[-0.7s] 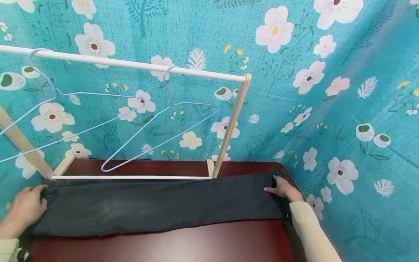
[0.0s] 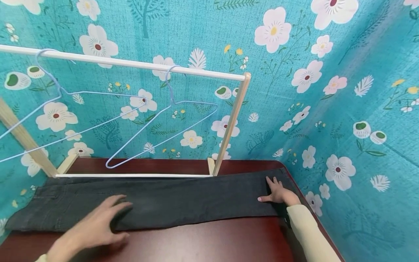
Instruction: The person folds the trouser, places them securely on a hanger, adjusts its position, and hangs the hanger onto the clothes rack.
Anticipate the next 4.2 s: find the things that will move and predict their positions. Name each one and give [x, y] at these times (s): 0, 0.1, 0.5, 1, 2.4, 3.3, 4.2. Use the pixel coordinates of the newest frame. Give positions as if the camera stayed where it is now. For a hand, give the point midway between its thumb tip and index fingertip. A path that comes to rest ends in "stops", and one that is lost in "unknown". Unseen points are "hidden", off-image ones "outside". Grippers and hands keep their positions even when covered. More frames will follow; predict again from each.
left hand: [133, 221] [139, 223] [139, 215] [148, 213] [129, 214] [129, 230] [129, 236]

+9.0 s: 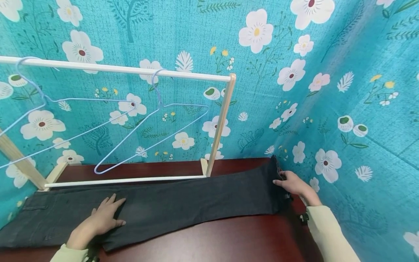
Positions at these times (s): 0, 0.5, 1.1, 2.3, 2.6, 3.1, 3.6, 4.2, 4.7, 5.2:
black trousers: [151, 210] [149, 211] [147, 211] [144, 212] [144, 210] [142, 212] [140, 211] [139, 209] stops
left hand: [129, 212] [129, 213] [129, 213] [133, 212] [142, 198] [154, 182] [153, 185] [158, 191] [152, 186] [145, 181]
right hand: [281, 178] [260, 179] [236, 187] [189, 177] [180, 179] [161, 185] [156, 198] [192, 212] [208, 210] [221, 199]

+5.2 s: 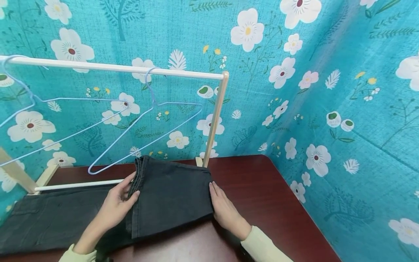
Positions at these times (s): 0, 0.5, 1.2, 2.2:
left hand: [140, 181] [132, 186] [126, 187] [102, 187]
right hand: [216, 196] [213, 206] [211, 204] [200, 202]

